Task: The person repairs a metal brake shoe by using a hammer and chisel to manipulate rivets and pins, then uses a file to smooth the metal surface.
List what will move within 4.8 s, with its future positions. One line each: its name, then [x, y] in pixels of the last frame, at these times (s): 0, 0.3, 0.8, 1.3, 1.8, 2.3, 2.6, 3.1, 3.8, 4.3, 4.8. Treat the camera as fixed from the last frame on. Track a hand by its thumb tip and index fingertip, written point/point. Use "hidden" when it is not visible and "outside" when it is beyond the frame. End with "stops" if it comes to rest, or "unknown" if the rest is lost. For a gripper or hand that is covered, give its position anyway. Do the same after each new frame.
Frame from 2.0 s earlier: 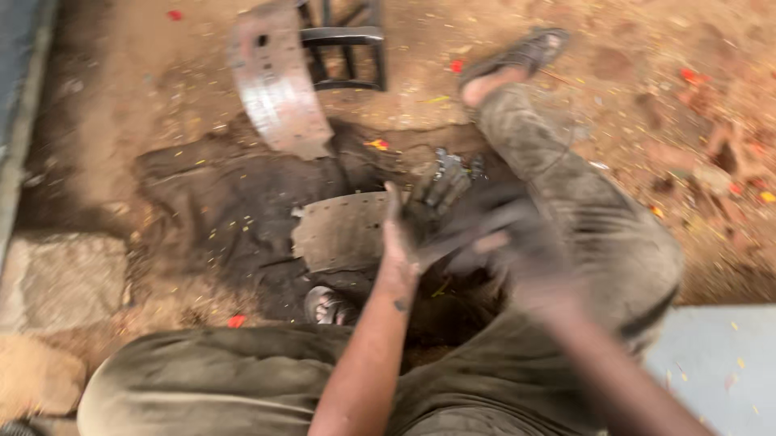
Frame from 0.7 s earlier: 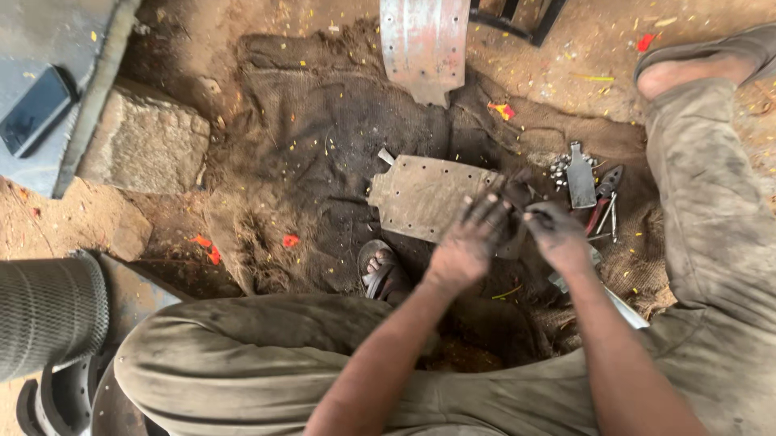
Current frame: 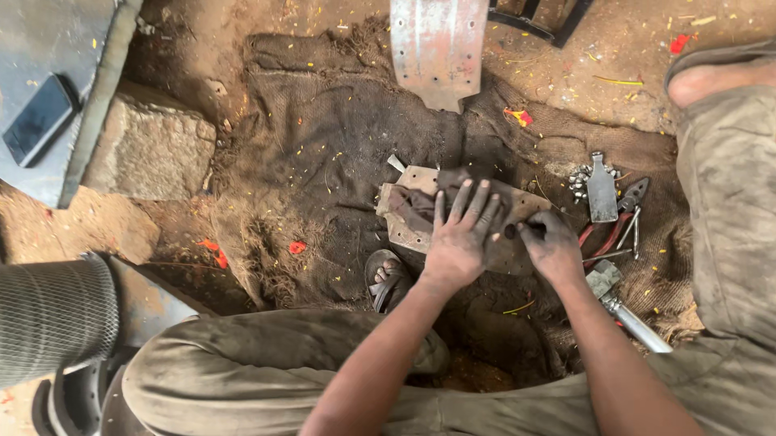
curved brown metal brake shoe: [467, 220] [472, 218] [470, 219] [466, 221] [463, 224] [456, 227] [456, 227] [442, 218] [475, 217] [485, 223] [505, 166]
dark greasy rag: [443, 203] [383, 188] [428, 218] [384, 186] [555, 230] [523, 204] [379, 221] [431, 185] [568, 223] [502, 240] [565, 219]
left hand: [482, 221]/[479, 200] [385, 204]/[387, 195] [469, 257]/[461, 224] [384, 196]/[378, 183] [556, 256]/[554, 230] [362, 200]/[376, 186] [308, 189]/[324, 177] [387, 199]/[384, 189] [434, 216]/[410, 185] [421, 247]/[426, 210] [431, 169]/[425, 159]
right hand: [520, 232]/[529, 231] [525, 231]/[533, 227] [531, 236]/[525, 233] [523, 231]/[531, 227] [564, 222]/[557, 221] [502, 227]/[500, 216] [373, 257]/[379, 230] [443, 203]/[439, 186] [538, 222]/[558, 204] [463, 270]/[477, 233] [551, 241]/[555, 237]

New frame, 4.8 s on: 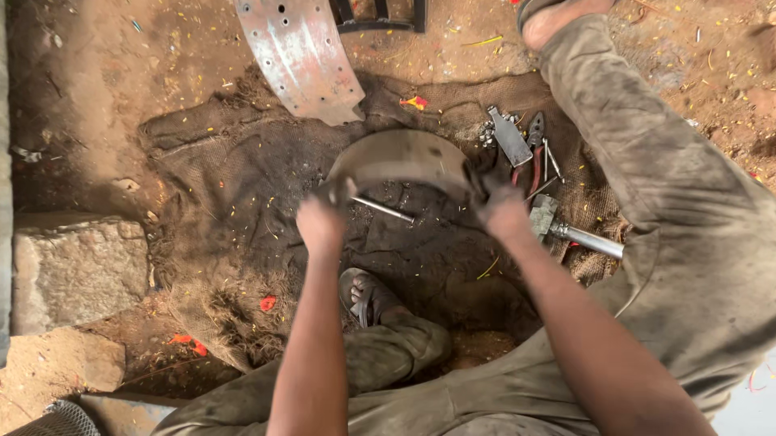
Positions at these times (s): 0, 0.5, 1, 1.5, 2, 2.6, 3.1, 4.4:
curved brown metal brake shoe: [400, 157] [378, 154] [359, 165] [354, 177] [365, 170] [354, 177] [376, 167] [402, 94]
dark greasy rag: [479, 184] [461, 175] [415, 180] [395, 181] [349, 213] [371, 223] [477, 191] [396, 153]
left hand: [344, 186]/[336, 180] [332, 171]/[332, 164] [322, 175]/[319, 172] [322, 181]/[314, 178] [328, 177]/[312, 176] [322, 183]/[315, 176] [310, 188]/[309, 196] [340, 142]/[348, 134]
right hand: [477, 207]/[478, 203] [443, 179]/[442, 177] [439, 214]/[418, 184] [381, 208]/[369, 187] [373, 244]/[355, 232] [370, 231]/[367, 226] [458, 195]/[474, 186] [393, 179]/[383, 160]

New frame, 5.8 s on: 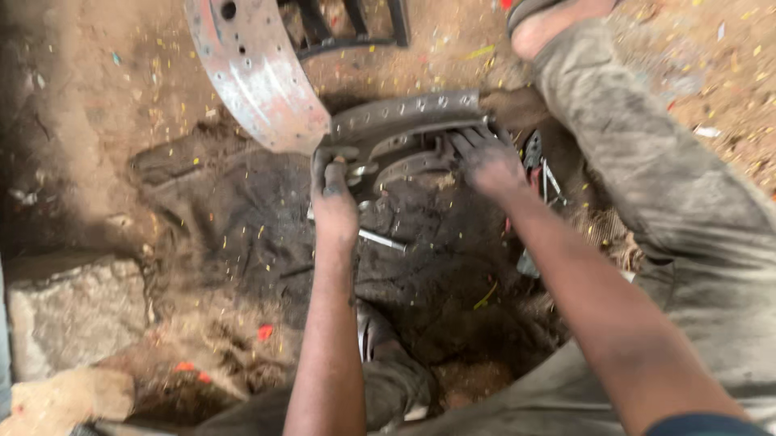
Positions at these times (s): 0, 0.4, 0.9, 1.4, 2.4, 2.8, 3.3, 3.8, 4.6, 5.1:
curved brown metal brake shoe: [406, 133] [404, 129] [407, 129] [430, 122] [397, 154] [406, 165] [396, 169] [394, 223] [327, 290] [327, 290]
dark greasy rag: [467, 145] [458, 162] [409, 171] [359, 127] [515, 117] [524, 249] [534, 262] [547, 277] [548, 413] [336, 190]
left hand: [335, 163]/[351, 156] [333, 158]/[348, 149] [337, 155]/[353, 150] [336, 166]/[318, 124] [329, 187]/[318, 155] [329, 181]/[329, 174] [309, 225]/[325, 203] [387, 234]/[392, 224] [526, 280]/[507, 253] [347, 190]/[329, 174]
right hand: [461, 160]/[451, 136] [446, 170]/[455, 157] [393, 182]/[403, 165] [371, 132]/[373, 113] [499, 128]/[490, 107] [535, 250]/[520, 224] [548, 261]/[540, 244] [580, 273]/[577, 249] outside/[519, 393] outside

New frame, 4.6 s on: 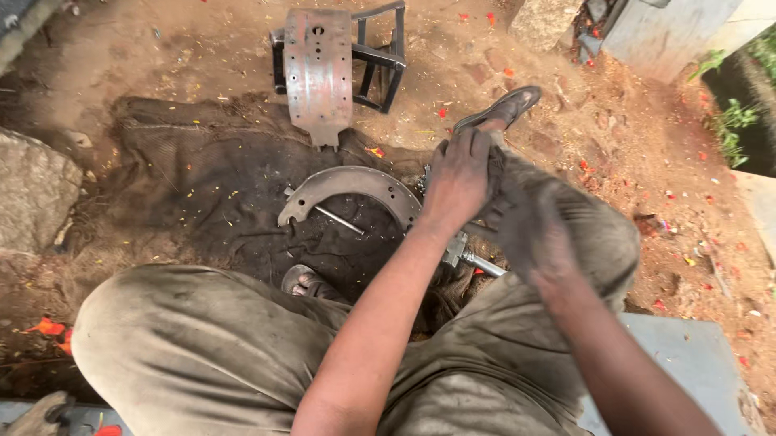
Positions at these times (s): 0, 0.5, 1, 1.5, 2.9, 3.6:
curved brown metal brake shoe: [352, 183] [352, 183] [370, 187] [365, 200] [369, 206] [360, 238]
dark greasy rag: [495, 188] [360, 158] [338, 182] [328, 203] stops
left hand: [482, 162]/[481, 139] [367, 160]/[361, 147] [352, 183]/[343, 168] [333, 214]/[334, 193] [338, 202]/[338, 205] [325, 206]/[335, 197]
right hand: [559, 181]/[492, 159] [561, 190]/[555, 172] [488, 293]/[488, 283] [432, 284]/[422, 276] [484, 338]/[488, 324] [460, 388]/[458, 370]

